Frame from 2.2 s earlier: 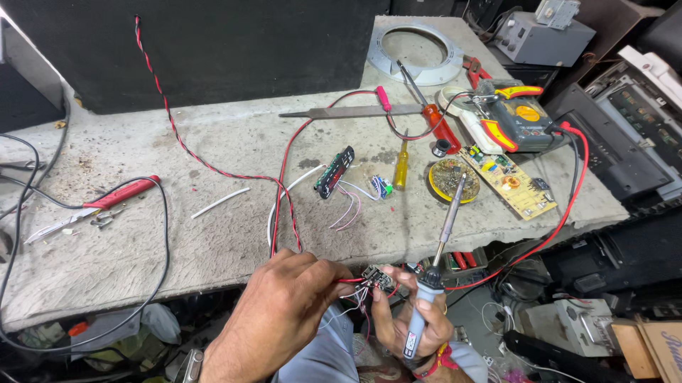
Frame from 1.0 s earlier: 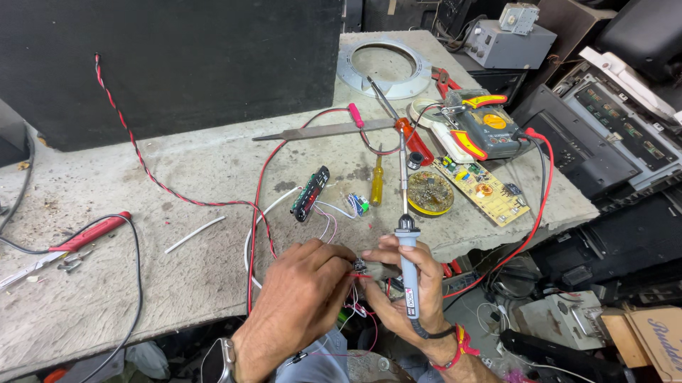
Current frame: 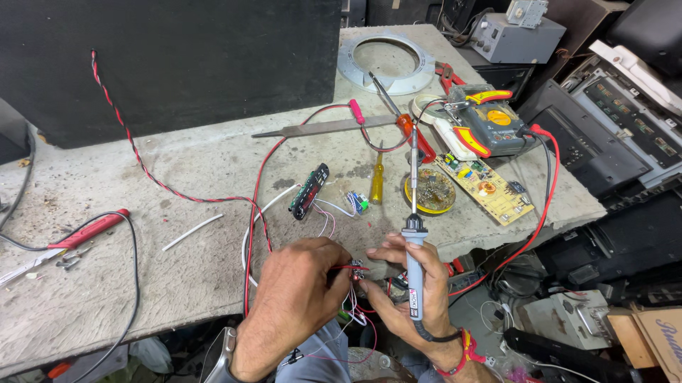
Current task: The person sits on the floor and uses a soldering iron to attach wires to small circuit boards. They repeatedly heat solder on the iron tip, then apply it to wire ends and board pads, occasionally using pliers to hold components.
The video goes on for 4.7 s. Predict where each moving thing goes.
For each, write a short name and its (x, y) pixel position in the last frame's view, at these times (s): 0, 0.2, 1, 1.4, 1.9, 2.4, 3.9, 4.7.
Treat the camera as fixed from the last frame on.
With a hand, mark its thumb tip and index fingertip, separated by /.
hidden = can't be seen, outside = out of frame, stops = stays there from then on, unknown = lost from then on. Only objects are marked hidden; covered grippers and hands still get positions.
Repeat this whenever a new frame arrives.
soldering iron with grey-blue handle: (413, 224) (411, 224) (435, 227) (518, 260) (533, 276) (472, 265) (460, 262) (479, 256)
left hand: (346, 274)/(345, 265) (348, 279)/(346, 267) (348, 271)/(340, 270) (351, 270)/(334, 272) (345, 271)/(332, 272) stops
right hand: (364, 283)/(409, 246) (365, 280)/(408, 243) (398, 290)/(439, 251) (525, 303)/(543, 287) (573, 303)/(554, 276) (514, 268)/(491, 261) (494, 257)/(481, 254) (526, 253)/(504, 259)

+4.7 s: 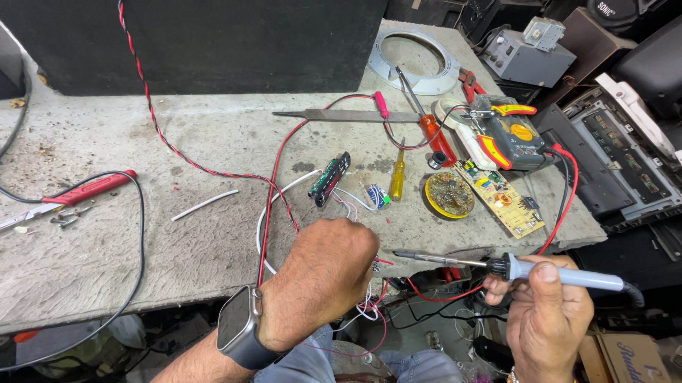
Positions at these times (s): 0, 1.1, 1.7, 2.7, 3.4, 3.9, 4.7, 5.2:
soldering iron with grey-blue handle: (501, 266) (436, 221) (434, 216) (455, 217) (455, 218) (461, 220) (484, 268) (476, 263)
left hand: (358, 267)/(352, 264) (361, 269)/(352, 264) (379, 263)/(365, 264) (360, 262)/(364, 262) (368, 260)/(361, 261) (363, 265)/(361, 262) stops
right hand: (551, 268)/(524, 271) (389, 276)/(441, 236) (389, 268)/(442, 231) (406, 262)/(460, 231) (409, 263)/(462, 232) (418, 265)/(471, 236) (529, 267)/(510, 259) (520, 263)/(502, 256)

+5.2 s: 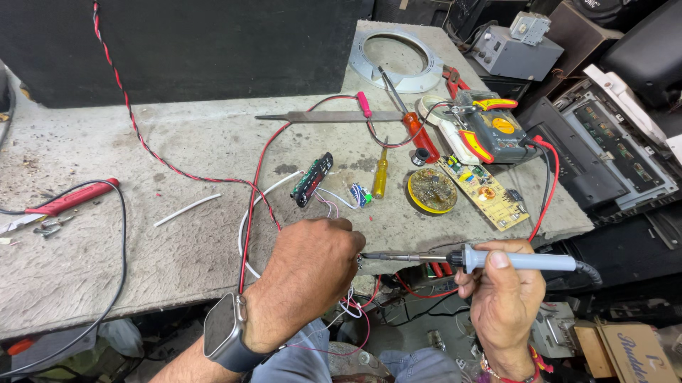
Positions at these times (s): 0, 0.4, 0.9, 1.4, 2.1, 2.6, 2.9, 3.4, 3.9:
soldering iron with grey-blue handle: (460, 257) (458, 253) (455, 238) (530, 236) (495, 234) (390, 231) (399, 226) (421, 231) (442, 172)
small black circuit board with wires: (359, 261) (358, 261) (359, 261) (360, 262) (359, 263) (339, 285) (341, 278) hidden hidden
left hand: (346, 261)/(343, 259) (346, 262)/(344, 258) (345, 264)/(345, 257) (346, 264)/(345, 259) (347, 260)/(344, 259) (334, 264)/(341, 243) (348, 295)/(345, 255) (324, 313)/(343, 277) (294, 221)/(294, 203)
right hand: (501, 255)/(485, 249) (495, 251)/(486, 242) (486, 228)/(477, 227) (575, 234)/(551, 244) (535, 266)/(524, 235) (355, 283)/(391, 244) (361, 281)/(399, 242) (374, 288)/(422, 248) (388, 227)/(440, 180)

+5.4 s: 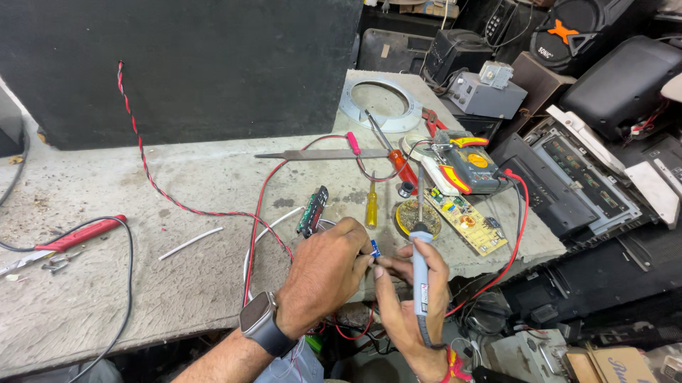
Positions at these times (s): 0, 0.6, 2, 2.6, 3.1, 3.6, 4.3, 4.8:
soldering iron with grey-blue handle: (420, 230) (422, 225) (473, 295) (467, 295) (473, 295) (471, 292) (468, 286) (471, 285)
right hand: (380, 274)/(421, 241) (383, 270)/(423, 235) (501, 305)/(499, 291) (496, 303)/(491, 291) (506, 302)/(499, 292) (501, 298)/(495, 288) (498, 293)/(492, 284) (510, 291)/(498, 285)

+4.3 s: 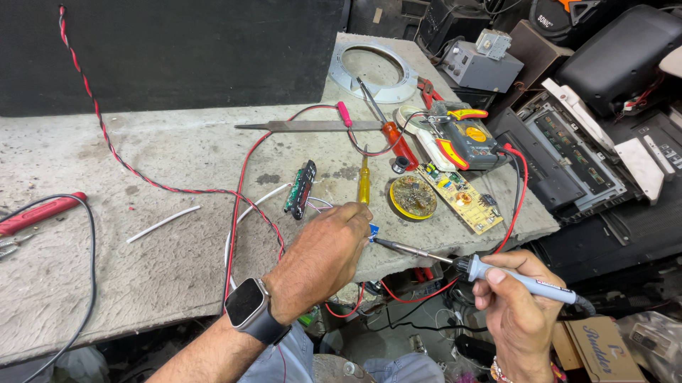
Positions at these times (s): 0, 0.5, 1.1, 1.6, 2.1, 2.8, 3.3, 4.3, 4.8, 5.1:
soldering iron with grey-blue handle: (466, 264) (468, 263) (400, 183) (458, 173) (353, 338) (398, 336) (427, 210) (439, 213) (440, 215) (441, 219)
small black circuit board with wires: hidden hidden (281, 317) (281, 317) (281, 317) (327, 328) (373, 240) (373, 237) (374, 240) (373, 244)
small blue circuit board: (373, 230) (373, 227) (360, 224) (393, 199) stops
long green and black audio module with thin wires: (300, 190) (300, 190) (297, 171) (288, 183) (302, 180) (319, 172) (318, 187) (321, 189) (319, 189) (315, 191)
left hand: (364, 242)/(364, 233) (364, 239)/(360, 230) (343, 203)/(343, 201) (332, 218)/(329, 216) (337, 220)/(333, 222) (345, 213)/(340, 215) (361, 244)/(356, 241) (356, 260)/(353, 250) (352, 250)/(349, 239) (353, 251)/(351, 244)
right hand: (497, 272)/(490, 262) (509, 269)/(496, 262) (365, 238)/(390, 193) (406, 213)/(447, 195) (291, 354)/(334, 359) (322, 339)/(376, 356) (371, 254)/(411, 233) (374, 255)/(427, 230) (373, 258)/(427, 232) (372, 260)/(428, 236)

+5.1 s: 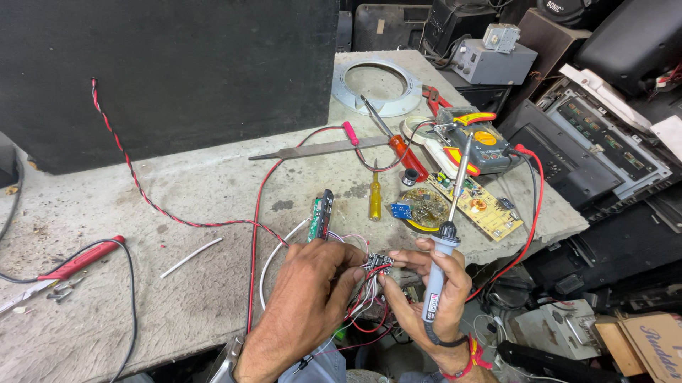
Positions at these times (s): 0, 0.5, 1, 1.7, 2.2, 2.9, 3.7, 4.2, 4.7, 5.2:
soldering iron with grey-blue handle: (448, 233) (447, 241) (440, 243) (442, 252) (440, 253) (438, 254) (437, 253) (436, 254) (437, 253) (434, 235)
small black circuit board with wires: (379, 264) (384, 274) (382, 276) (384, 278) (381, 279) (381, 279) (381, 279) (379, 279) (382, 278) (382, 271)
left hand: (359, 273)/(358, 266) (362, 277)/(358, 274) (365, 283)/(360, 276) (362, 293)/(364, 277) (365, 295)/(364, 281) (366, 293)/(365, 277) (365, 294)/(365, 278) (364, 295)/(365, 277) (340, 277)/(345, 264) (357, 289)/(358, 279)
right hand: (384, 278)/(434, 252) (390, 287)/(437, 259) (390, 290)/(432, 262) (390, 292)/(431, 272) (389, 291)/(428, 274) (389, 290)/(423, 276) (388, 293)/(425, 275) (388, 291)/(424, 274) (389, 289)/(424, 272) (391, 287)/(428, 255)

